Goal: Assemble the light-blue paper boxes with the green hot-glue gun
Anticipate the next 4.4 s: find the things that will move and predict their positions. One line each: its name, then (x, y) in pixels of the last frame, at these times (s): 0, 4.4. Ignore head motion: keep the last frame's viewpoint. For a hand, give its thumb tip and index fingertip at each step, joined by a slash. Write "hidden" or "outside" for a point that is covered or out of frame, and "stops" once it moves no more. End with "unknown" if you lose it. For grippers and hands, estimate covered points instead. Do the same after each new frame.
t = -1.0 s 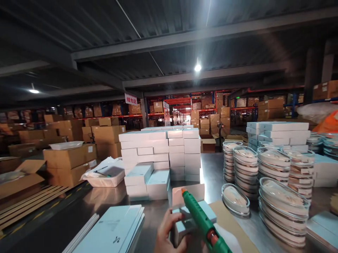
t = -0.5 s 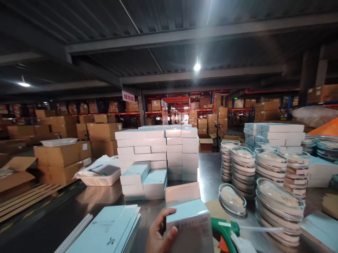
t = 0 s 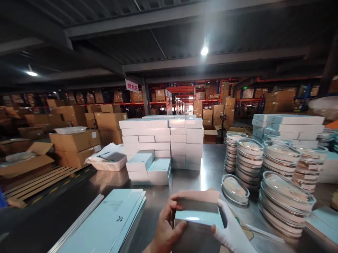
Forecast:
light-blue paper box: (196, 223) (189, 219)
left hand: (185, 223)/(182, 210) (177, 214)/(178, 206)
right hand: (209, 223)/(206, 199) (230, 219)/(235, 233)

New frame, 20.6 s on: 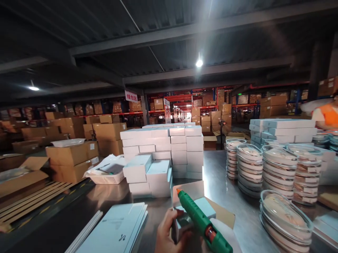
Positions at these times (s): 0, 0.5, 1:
left hand: (189, 230)/(183, 215) (177, 220)/(174, 210) (182, 226)/(179, 217)

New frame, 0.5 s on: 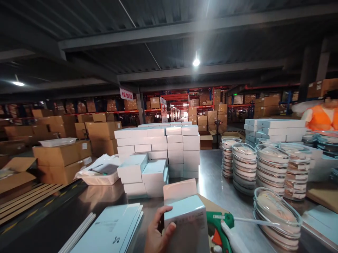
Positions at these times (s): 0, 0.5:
light-blue paper box: (185, 220) (191, 223)
left hand: (173, 221)/(170, 210) (178, 226)/(175, 217)

